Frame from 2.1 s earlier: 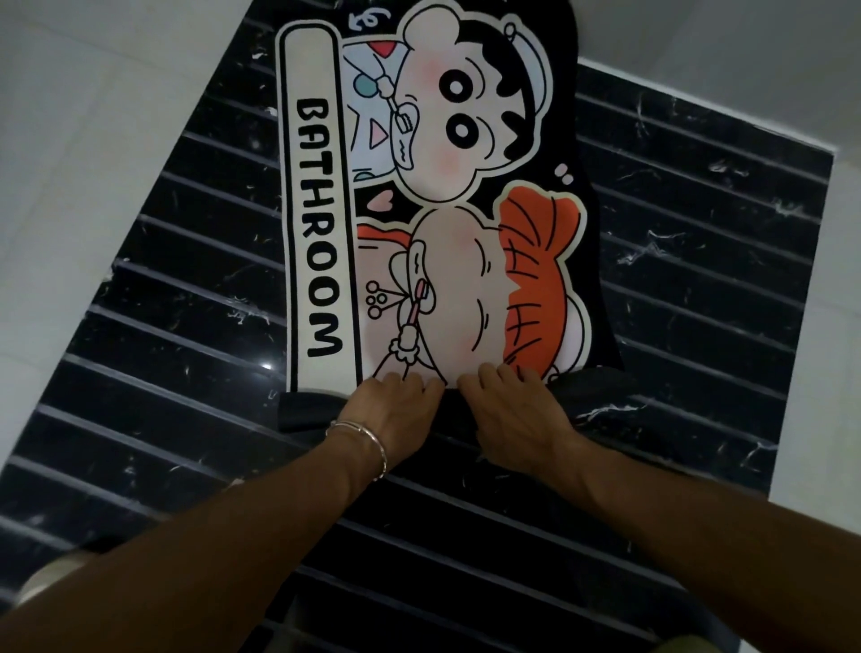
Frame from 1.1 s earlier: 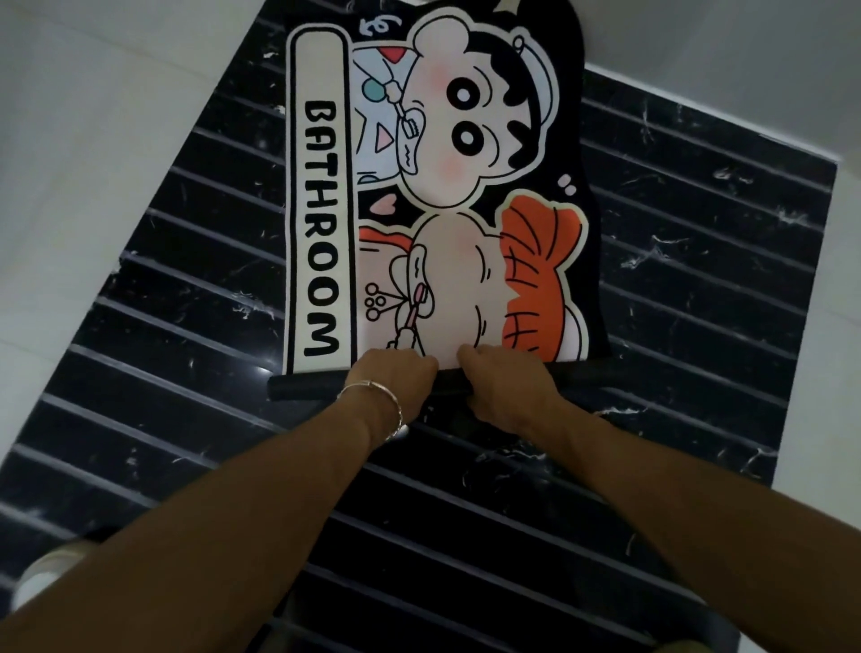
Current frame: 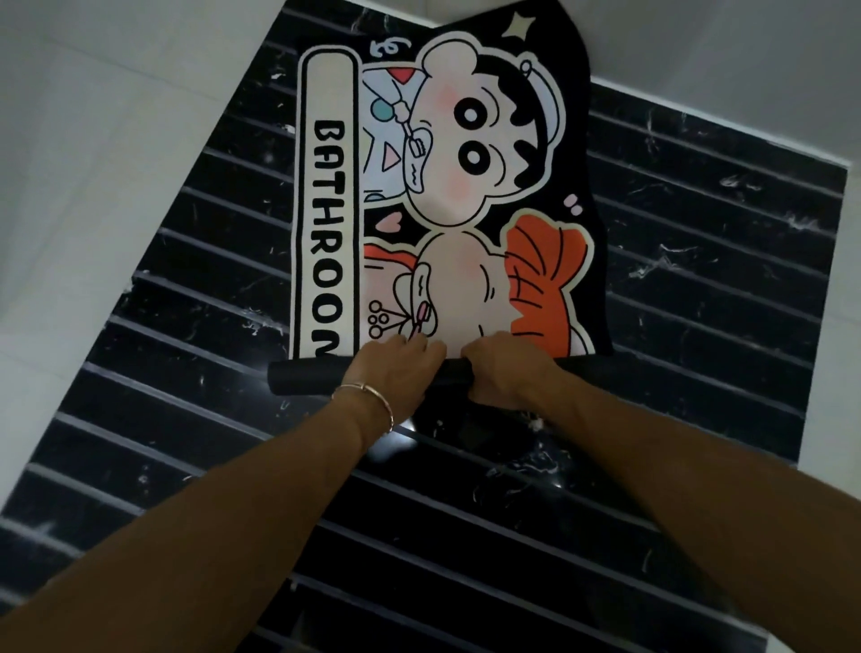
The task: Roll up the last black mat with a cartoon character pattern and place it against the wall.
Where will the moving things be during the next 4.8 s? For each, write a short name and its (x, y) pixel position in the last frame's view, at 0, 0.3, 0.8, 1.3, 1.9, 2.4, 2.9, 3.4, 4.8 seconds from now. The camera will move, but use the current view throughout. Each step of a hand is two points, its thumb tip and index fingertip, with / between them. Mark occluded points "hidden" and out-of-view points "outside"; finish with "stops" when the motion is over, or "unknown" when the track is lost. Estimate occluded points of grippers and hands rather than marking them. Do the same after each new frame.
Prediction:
left hand: (426, 371)/(435, 344) (429, 369)/(439, 339) (432, 367)/(443, 331) (429, 362)/(445, 322) (426, 360)/(431, 337) (428, 359)/(433, 331) (424, 354)/(437, 318) (420, 336)/(432, 298) (421, 326)/(426, 293)
right hand: (467, 382)/(471, 374) (466, 379)/(471, 353) (472, 371)/(474, 353) (468, 362)/(459, 335) (477, 367)/(467, 335) (478, 367)/(469, 330) (472, 353)/(470, 323) (471, 343)/(473, 319) (474, 334)/(469, 301)

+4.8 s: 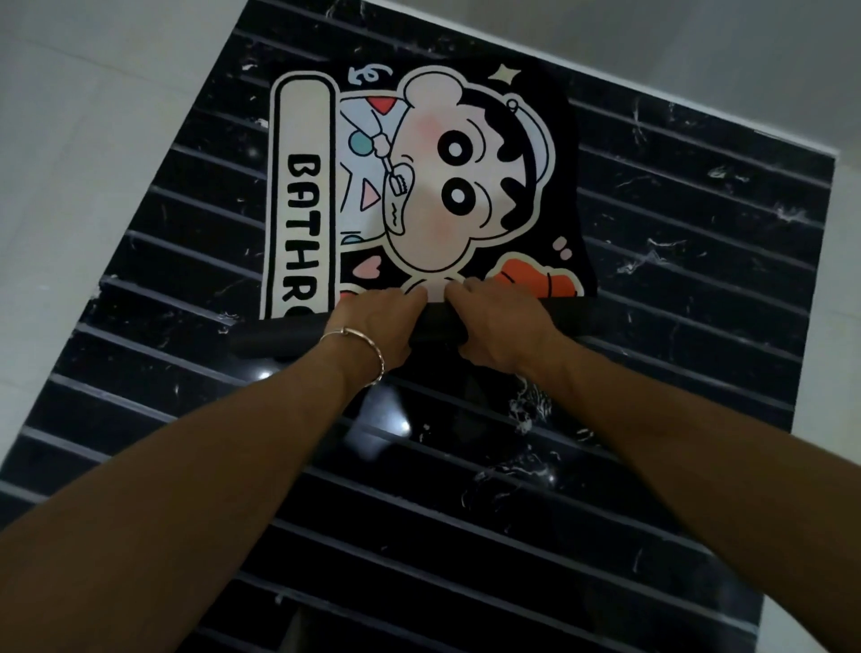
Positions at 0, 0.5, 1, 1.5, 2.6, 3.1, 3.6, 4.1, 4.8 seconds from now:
black cartoon bathroom mat: (425, 211) (429, 214) (431, 218) (431, 229) (429, 251) (434, 265) (439, 268) (439, 273) (438, 290)
left hand: (406, 328)/(410, 294) (410, 333)/(417, 296) (413, 334)/(426, 286) (412, 342)/(424, 295) (420, 353)/(427, 314) (418, 358)/(430, 318) (418, 362)/(426, 319) (421, 357)/(428, 317) (424, 371)/(434, 325)
right hand: (460, 336)/(454, 301) (460, 343)/(455, 307) (458, 344)/(452, 302) (463, 343)/(459, 313) (458, 362)/(453, 320) (452, 385)/(449, 347) (447, 384)/(443, 340) (448, 372)/(449, 326) (451, 376)/(453, 332)

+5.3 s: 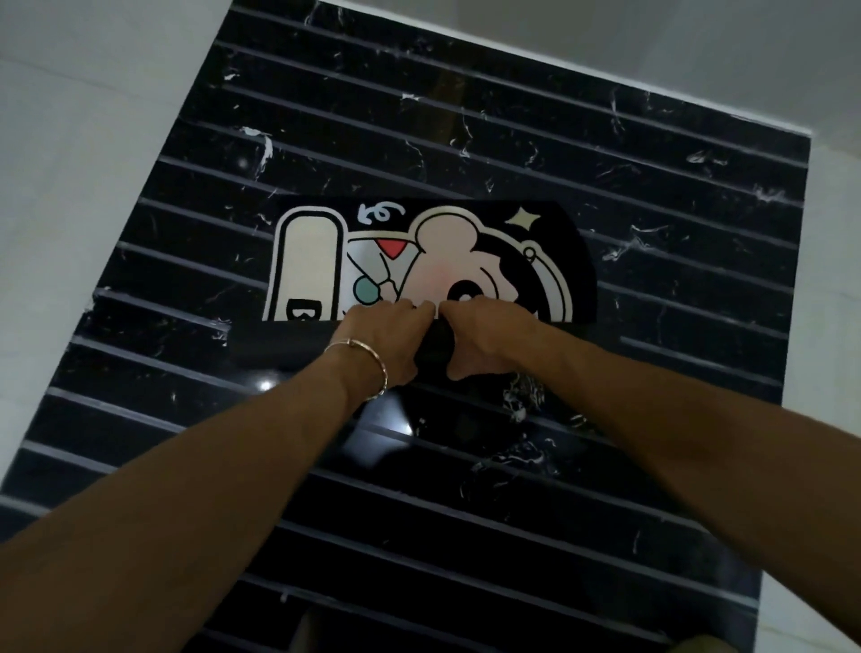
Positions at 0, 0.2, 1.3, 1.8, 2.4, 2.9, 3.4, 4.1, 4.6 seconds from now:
black cartoon bathroom mat: (429, 291) (424, 292) (427, 313) (428, 320) (433, 334) (431, 341) (434, 337) (433, 331) (450, 329)
left hand: (413, 353)/(422, 313) (419, 355)/(420, 313) (417, 363)/(416, 324) (419, 364)/(420, 321) (417, 362)/(421, 317) (423, 371)/(427, 317) (420, 355)/(430, 305) (420, 351)/(422, 300) (424, 357)/(447, 302)
right hand: (449, 371)/(450, 333) (454, 354)/(441, 304) (447, 362)/(440, 315) (448, 365)/(440, 318) (445, 378)/(444, 334) (446, 370)/(439, 318) (450, 368)/(445, 319) (435, 362)/(438, 307) (449, 371)/(453, 348)

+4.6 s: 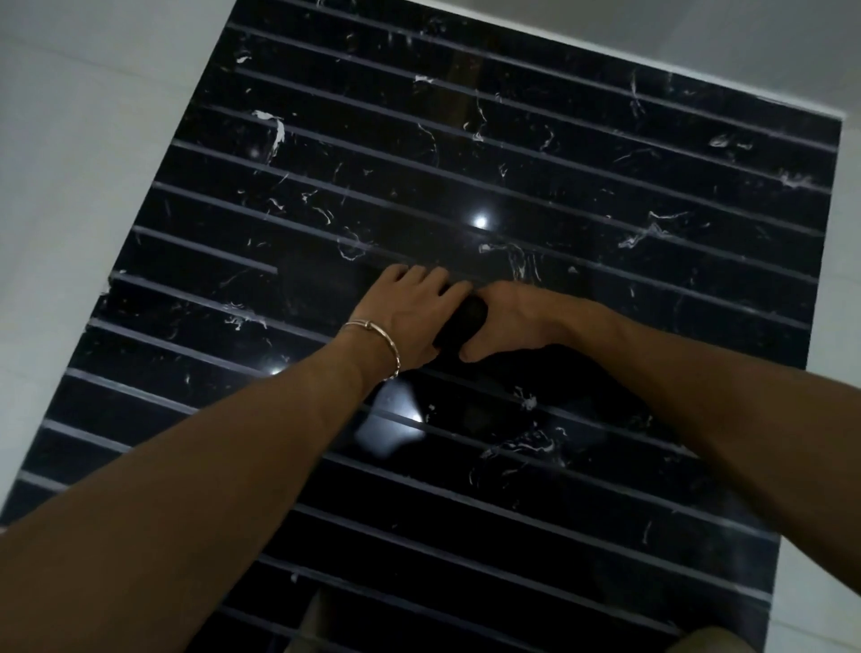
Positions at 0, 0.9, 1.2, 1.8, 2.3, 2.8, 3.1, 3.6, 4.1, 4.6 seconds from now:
black cartoon bathroom mat: (461, 315) (440, 321) (437, 293) (443, 237) (459, 136) (458, 123) (378, 258) (392, 204) (382, 127) outside
left hand: (435, 344)/(458, 288) (425, 346)/(422, 298) (433, 326)/(420, 291) (479, 266)/(463, 252) (464, 209)/(404, 158) (335, 129)/(344, 136) (393, 142)/(394, 189) (391, 141)/(354, 146) (378, 11)/(298, 14) unknown
right hand: (460, 358)/(464, 334) (454, 343)/(452, 297) (449, 309)/(442, 256) (411, 153)/(450, 163) (426, 149)/(440, 124) (406, 159)/(428, 134) (369, 272)/(335, 200) (348, 233)/(391, 187) (341, 106)/(380, 137) unknown

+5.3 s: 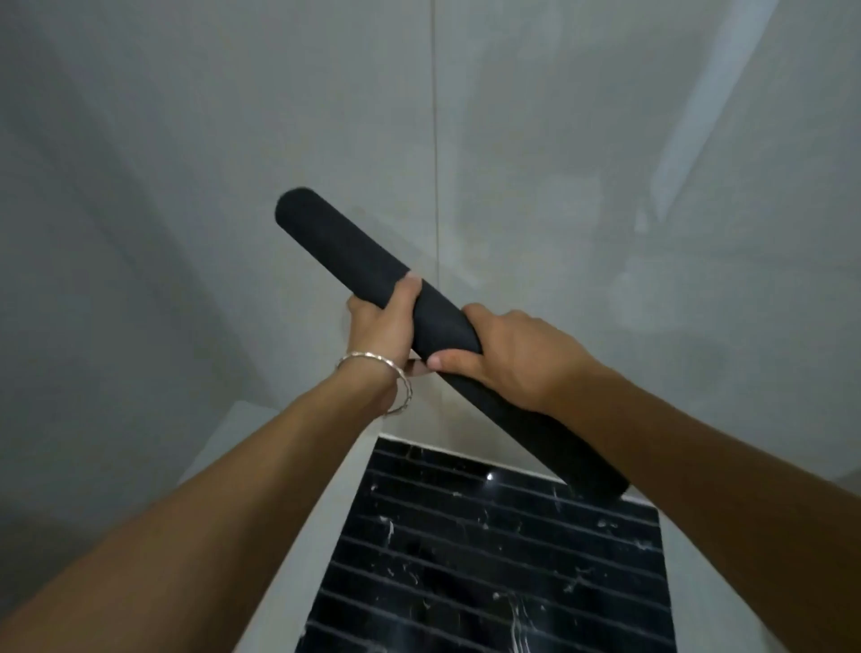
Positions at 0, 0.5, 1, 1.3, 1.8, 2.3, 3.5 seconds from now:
black cartoon bathroom mat: (445, 339) hidden hidden hidden hidden outside outside

